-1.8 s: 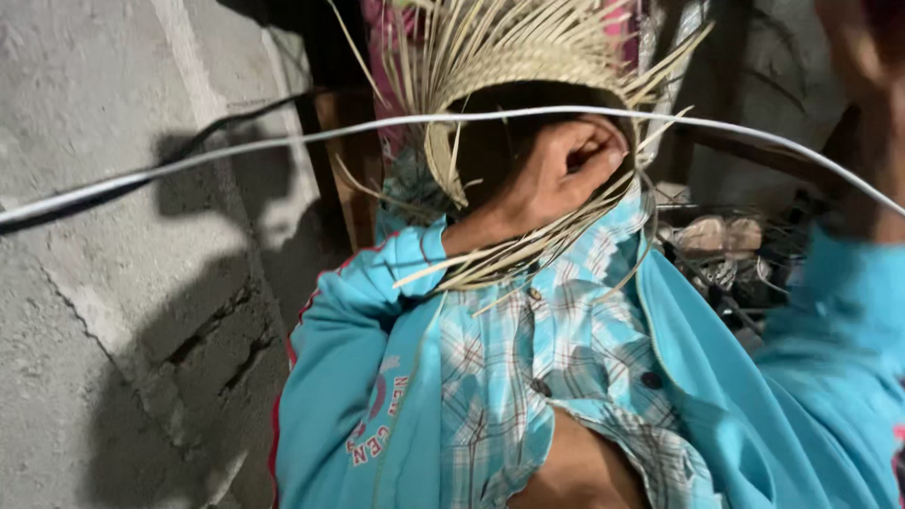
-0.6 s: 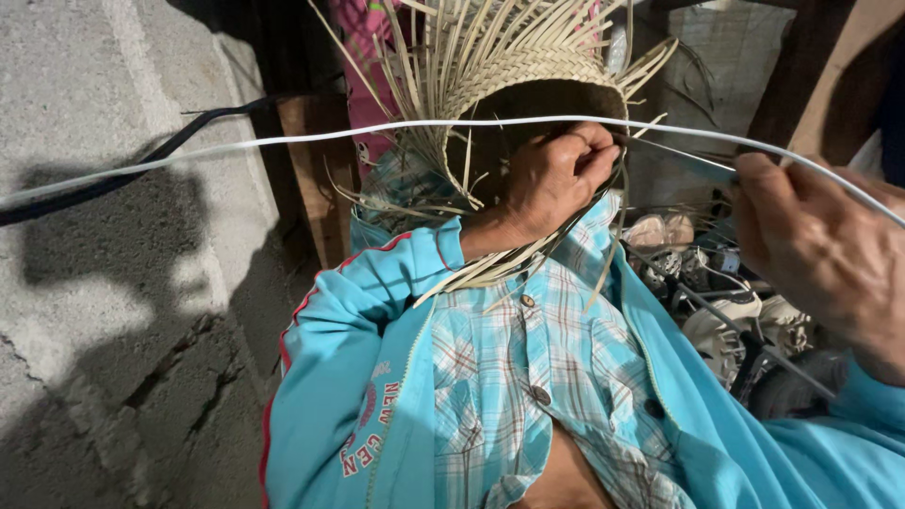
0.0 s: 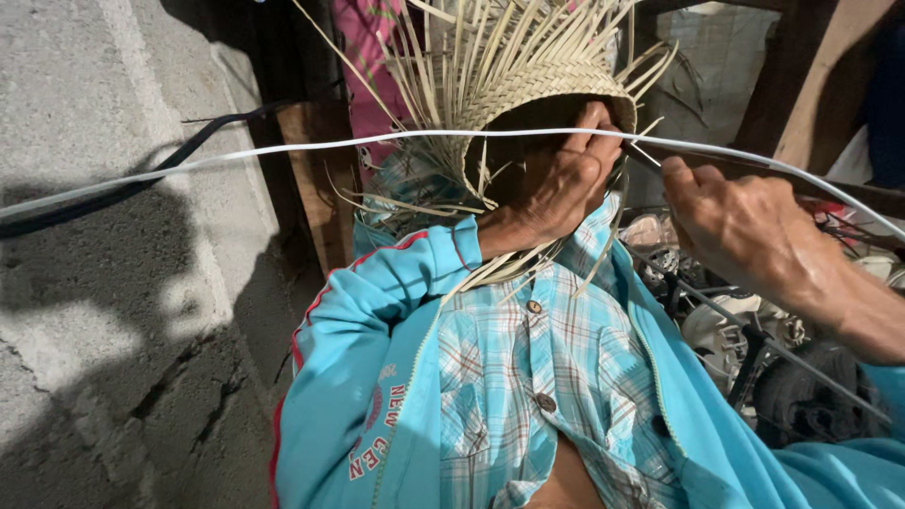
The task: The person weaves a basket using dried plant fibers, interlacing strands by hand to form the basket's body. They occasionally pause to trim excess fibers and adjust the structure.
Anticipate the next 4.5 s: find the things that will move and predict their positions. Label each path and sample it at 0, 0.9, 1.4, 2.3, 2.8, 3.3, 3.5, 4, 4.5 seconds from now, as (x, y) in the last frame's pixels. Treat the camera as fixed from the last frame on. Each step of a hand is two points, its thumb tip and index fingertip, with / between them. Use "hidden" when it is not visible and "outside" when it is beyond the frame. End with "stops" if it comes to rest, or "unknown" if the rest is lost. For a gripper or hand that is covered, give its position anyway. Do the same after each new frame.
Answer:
woven straw basket: (544, 124) (545, 126) (546, 126) (661, 134) (661, 134) (634, 77) (625, 76) (580, 83) (573, 89)
purple-handled knife: (662, 165) (647, 159) (650, 163) outside outside outside stops
left hand: (619, 154)/(627, 134) (611, 157)/(607, 142) (613, 160)/(602, 156) unknown
right hand: (684, 199)/(682, 173) (653, 198)/(654, 182) (656, 194)/(654, 192) outside/(890, 57) outside outside outside outside outside

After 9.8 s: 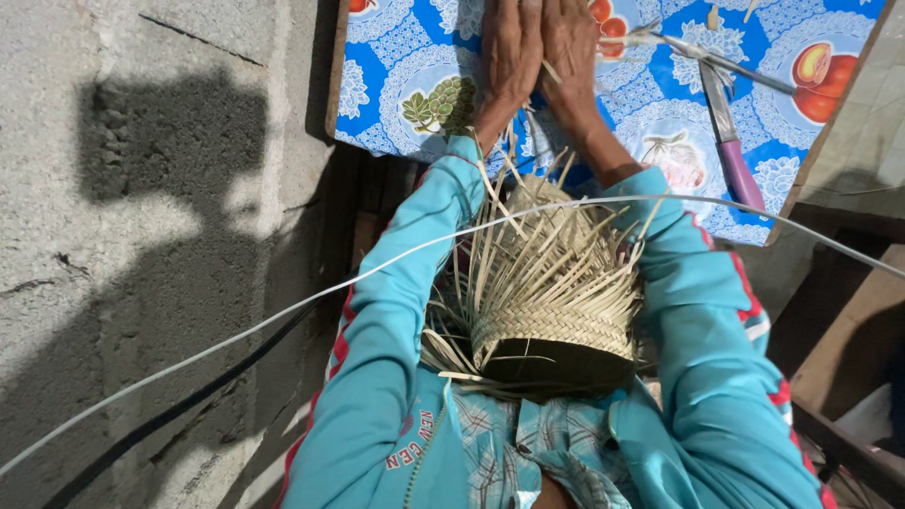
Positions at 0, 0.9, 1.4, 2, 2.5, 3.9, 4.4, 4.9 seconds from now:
woven straw basket: (552, 304) (552, 304) (552, 304) (586, 346) (543, 305) (528, 242) stops
bunch of fiber scraps: (546, 71) (552, 71) (520, 63) (675, 198) (698, 306) (550, 372) (546, 370) (597, 389)
translucent plastic bag: hidden hidden hidden hidden hidden (560, 350) (557, 351) (607, 368)
left hand: outside (546, 6)/outside (596, 75)/outside (556, 188)/(558, 149) (492, 290)/(479, 265) (519, 378)/(532, 337) (603, 464)/(610, 437) (645, 408)/(646, 398)
right hand: (521, 26)/outside outside (559, 59)/(552, 50) (699, 171)/(695, 173) (697, 291)/(697, 298) (570, 357)/(567, 356) (564, 357)/(554, 348) (613, 396)/(598, 373)

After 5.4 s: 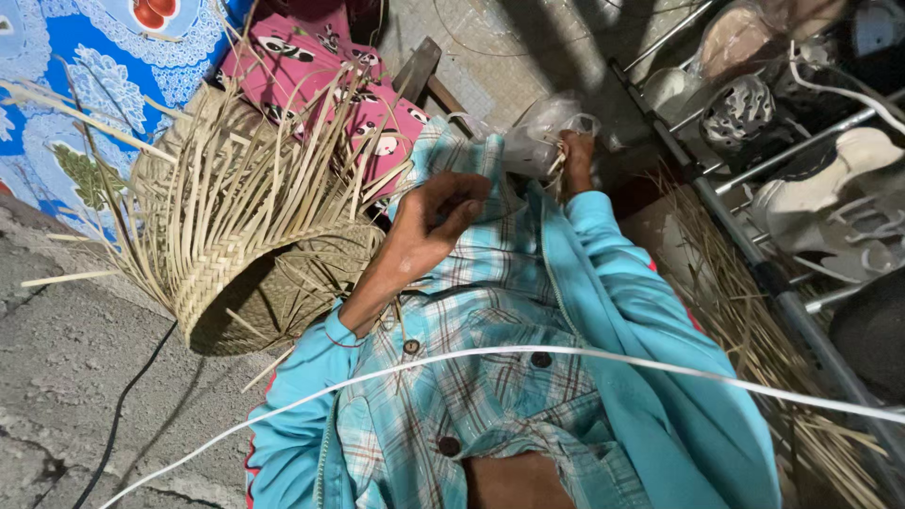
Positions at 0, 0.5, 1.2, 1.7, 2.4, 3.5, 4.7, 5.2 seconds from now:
woven straw basket: (262, 233) (262, 233) (262, 233) (262, 233) (262, 233) (262, 233) (255, 223) (289, 187)
bunch of fiber scraps: (560, 158) (560, 165) (554, 200) hidden hidden hidden hidden hidden
translucent plastic bag: (549, 134) (532, 133) (505, 74) (483, 108) (554, 180) hidden hidden hidden
left hand: (476, 208)/(483, 187) (479, 201)/(486, 184) (516, 169)/(519, 166) (537, 209)/(548, 189) (559, 306)/(577, 283) (426, 440)/(451, 379) (204, 373)/(159, 377) (286, 355)/(254, 337)
right hand: (566, 121)/(562, 129) (572, 125)/(564, 118) (539, 168)/(531, 166) (528, 150)/(511, 150) (550, 178)/(538, 181) (566, 197)/(586, 193) outside unknown

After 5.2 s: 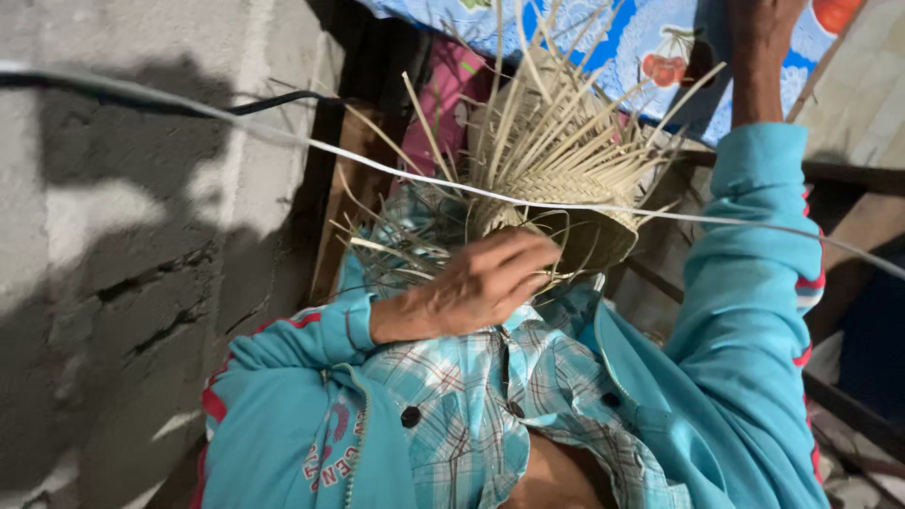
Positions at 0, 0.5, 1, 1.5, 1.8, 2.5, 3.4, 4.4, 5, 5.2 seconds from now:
woven straw basket: (559, 184) (533, 180) (536, 165) (528, 161) (520, 144) (522, 138) (510, 124) (513, 132) (515, 135) (524, 137)
thin metal weaving tool: hidden hidden (670, 211) (646, 234) (623, 198) (588, 206) (534, 215) (633, 203) (614, 225) (560, 241)
left hand: (543, 280)/(554, 251) (609, 232)/(605, 205) (594, 203)/(600, 200) (590, 221)/(590, 211) (588, 225)/(583, 194) (512, 200)/(516, 179) (506, 206)/(506, 166) (497, 147)/(501, 168) (501, 159)/(503, 175) (508, 171)/(512, 179)

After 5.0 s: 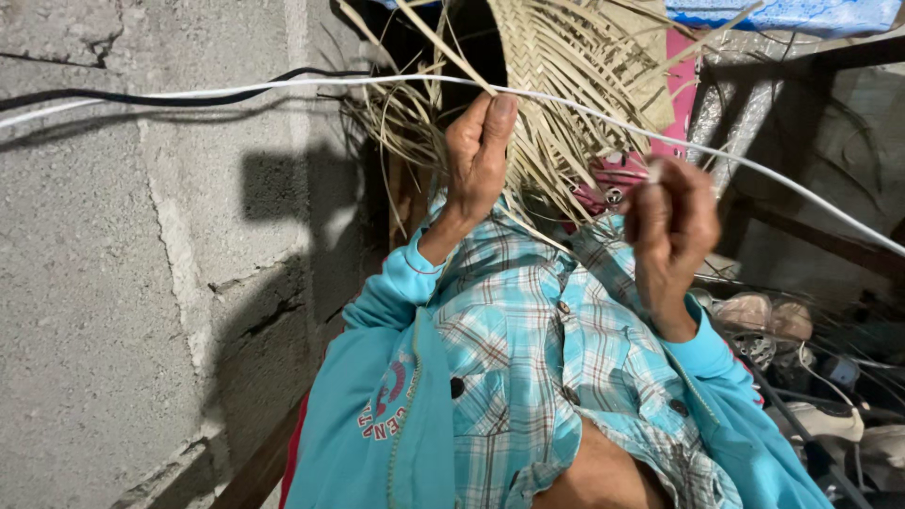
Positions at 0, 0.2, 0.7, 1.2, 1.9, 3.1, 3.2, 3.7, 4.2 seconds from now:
woven straw basket: (552, 85) (564, 86) (561, 100) (566, 98) (584, 100) (589, 106) (589, 107) (579, 107) (558, 113)
thin metal weaving tool: (653, 173) (588, 195) (577, 187) (630, 169) (708, 199) (585, 186) (583, 185) (632, 217) (632, 204)
left hand: (505, 100)/(521, 123) (515, 113)/(531, 127) (513, 132)/(525, 146) (531, 145)/(546, 148) (554, 167)/(551, 170) (548, 175)/(552, 180) (548, 174)/(551, 174) (535, 167)/(535, 176) (548, 172)/(544, 177)
right hand: (650, 186)/(645, 165) (607, 204)/(594, 174) (601, 202)/(584, 165) (653, 178)/(640, 155) (713, 196)/(706, 195) (608, 232)/(601, 180) (608, 233)/(599, 179) (596, 213)/(587, 170) (583, 196)/(591, 174)

